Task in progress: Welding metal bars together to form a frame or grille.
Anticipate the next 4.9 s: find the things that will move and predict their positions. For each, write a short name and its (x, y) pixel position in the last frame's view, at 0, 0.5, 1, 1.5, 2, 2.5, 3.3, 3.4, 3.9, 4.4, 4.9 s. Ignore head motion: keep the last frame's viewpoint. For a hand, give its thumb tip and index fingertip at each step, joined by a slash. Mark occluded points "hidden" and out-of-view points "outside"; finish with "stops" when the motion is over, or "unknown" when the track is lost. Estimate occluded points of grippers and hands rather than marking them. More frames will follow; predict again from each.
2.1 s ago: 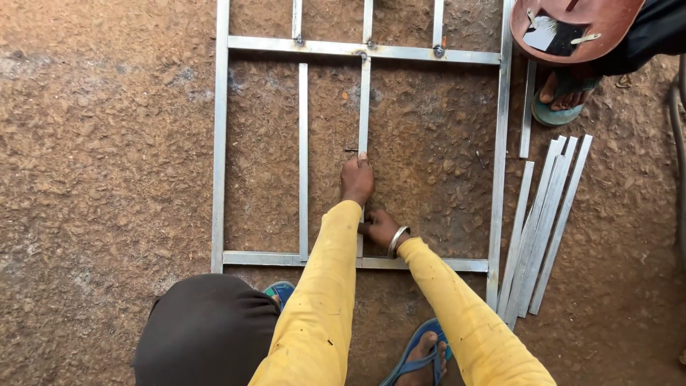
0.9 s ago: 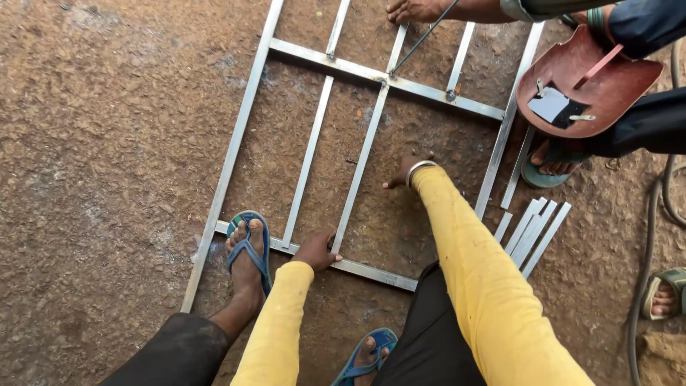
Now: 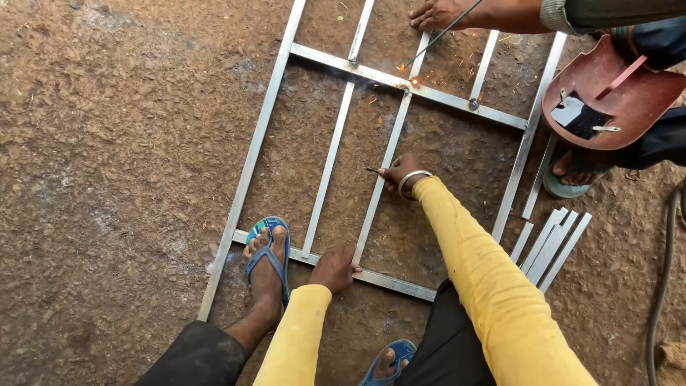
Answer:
flat metal bar: (328, 169) (328, 169) (328, 169) (328, 169) (328, 169) (328, 169) (329, 164) (331, 155) (328, 147) (325, 143) (323, 141)
left hand: (349, 267)/(355, 251) (353, 260)/(353, 249) (353, 260)/(350, 252) (353, 262)/(347, 257) (355, 260)/(350, 251) (348, 263)/(348, 247) (348, 135)/(336, 123) (351, 131)/(339, 124) (348, 123)/(338, 120) (342, 114)/(340, 115) (342, 113)/(340, 114)
right hand: (379, 170)/(386, 177) (380, 164)/(387, 174) (378, 163)/(385, 173) (377, 164)/(385, 174) (378, 162)/(386, 172) (366, 172)/(384, 174) (364, 178)/(375, 185) (334, 197)/(342, 201) (310, 221)/(312, 218) (310, 219)/(310, 214) (305, 215)/(305, 212)

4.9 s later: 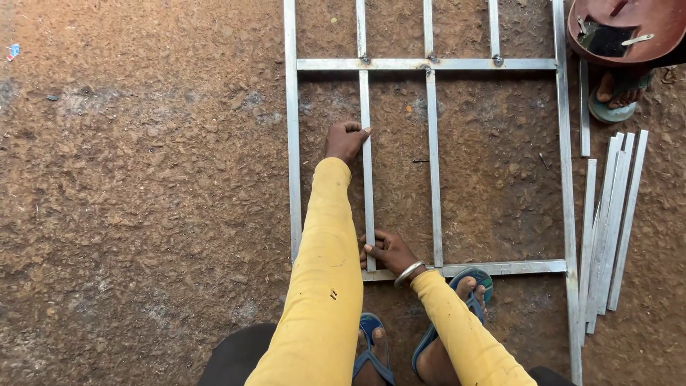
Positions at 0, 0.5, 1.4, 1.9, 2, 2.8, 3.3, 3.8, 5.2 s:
flat metal bar: (368, 169) (367, 167) (368, 159) (364, 155) (365, 159) (361, 157) (365, 159) (354, 163) (354, 159)
left hand: (368, 130)/(365, 130) (368, 129)/(365, 129) (373, 138)/(373, 144) (366, 139)/(373, 150) (365, 139)/(372, 150) (364, 139)/(369, 152) (369, 161)/(368, 171) (354, 164)/(358, 178) (361, 158)/(361, 165)
right hand: (366, 245)/(362, 240) (365, 243)/(362, 239) (363, 236)/(360, 230) (362, 237)/(361, 225) (362, 238)/(359, 226) (362, 238)/(359, 226) (372, 230)/(374, 228) (541, 219)/(573, 222) (432, 262)/(406, 247)

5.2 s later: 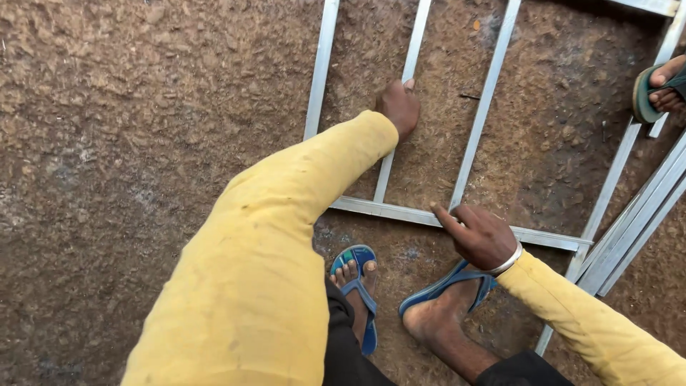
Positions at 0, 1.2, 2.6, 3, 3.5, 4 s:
left hand: (411, 85)/(406, 92) (408, 80)/(405, 94) (424, 61)/(420, 84) (427, 59)/(421, 84) (421, 68)/(415, 86) (411, 131)/(407, 135)
right hand: (461, 228)/(437, 205) (395, 200)/(407, 180) (380, 207)/(383, 190) (381, 206)/(384, 190) (382, 198)/(387, 184) (386, 188)/(388, 176)

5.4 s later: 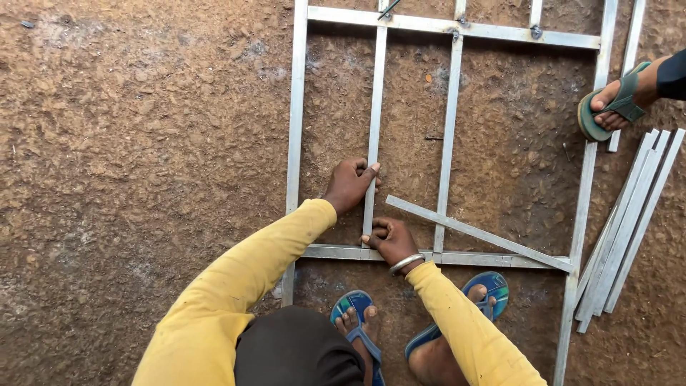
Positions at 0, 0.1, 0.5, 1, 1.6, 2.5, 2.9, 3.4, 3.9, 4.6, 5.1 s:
flat metal bar: (374, 137) (375, 137) (375, 133) (372, 133) (373, 134) (371, 135) (371, 135) (376, 122) stops
flat metal bar: (479, 233) (479, 233) (479, 233) (479, 233) (479, 233) (479, 233) (479, 233) (479, 233) (470, 226) (453, 336) (532, 269)
left hand: (377, 166)/(376, 175) (378, 166)/(375, 176) (379, 162)/(371, 170) (379, 159)/(370, 165) (379, 160)/(370, 165) (378, 162)/(368, 166) (378, 161)/(366, 169) (375, 205)/(364, 197) (370, 240)/(362, 212) (380, 198)/(368, 196) (383, 232)/(373, 213)
right hand: (364, 238)/(365, 226) (365, 237)/(366, 226) (366, 233)/(369, 220) (367, 226)/(366, 216) (367, 224)/(368, 216) (366, 226)/(367, 218) (365, 225)/(365, 218) (392, 227)/(394, 216) (507, 242)/(515, 252) (467, 378)/(457, 375) (540, 296)/(540, 291)

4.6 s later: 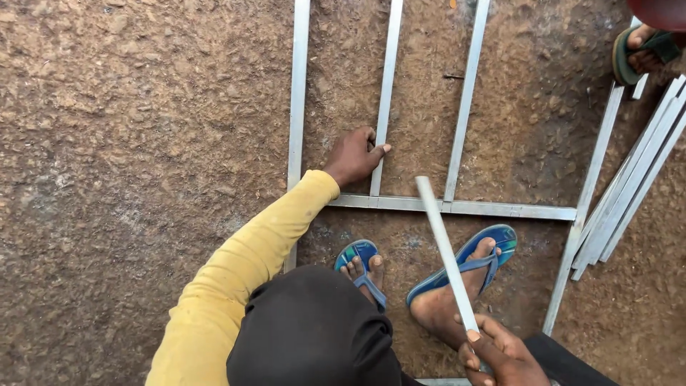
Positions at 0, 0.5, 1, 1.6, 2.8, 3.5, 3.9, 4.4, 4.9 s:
flat metal bar: (459, 292) (549, 227) (583, 146) (532, 92) (528, 68) stops
left hand: (387, 150)/(373, 147) (388, 186)/(378, 166) (384, 197)/(376, 170) (530, 94)/(515, 81) (533, 57)/(522, 58) (542, 58)/(532, 57) (541, 59)/(530, 58) (547, 58)/(536, 58) (535, 112)/(520, 118)
right hand: (467, 331)/(454, 328) (549, 254)/(548, 249) (567, 176)/(566, 168) (521, 139)/(511, 116) (495, 186)/(494, 164) (502, 187)/(498, 166) (500, 187)/(497, 166) (497, 185)/(494, 163) (497, 183)/(493, 160)

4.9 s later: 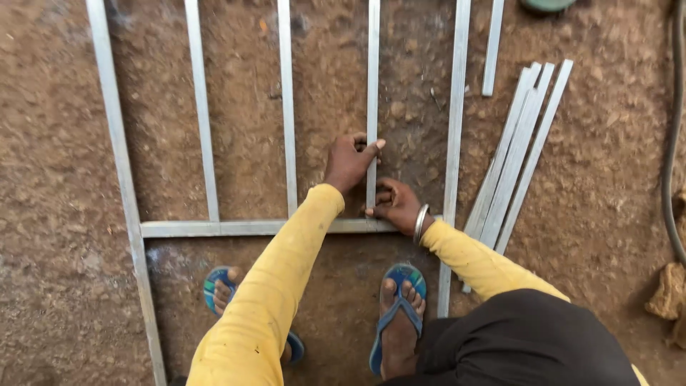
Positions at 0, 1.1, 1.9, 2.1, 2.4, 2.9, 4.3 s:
flat metal bar: (373, 99) (379, 110) (378, 113) (377, 112) (378, 111) (379, 109) (368, 108)
left hand: (382, 139)/(376, 146) (382, 151)/(374, 148) (382, 158)/(373, 156) (381, 157)/(371, 154) (381, 157)/(372, 153) (381, 155)/(371, 154) (361, 133)/(356, 117)
right hand: (368, 211)/(367, 188) (377, 195)/(373, 175) (376, 199)/(373, 179) (376, 199)/(373, 179) (375, 199)/(371, 177) (374, 199)/(373, 176) (367, 106)/(373, 96)

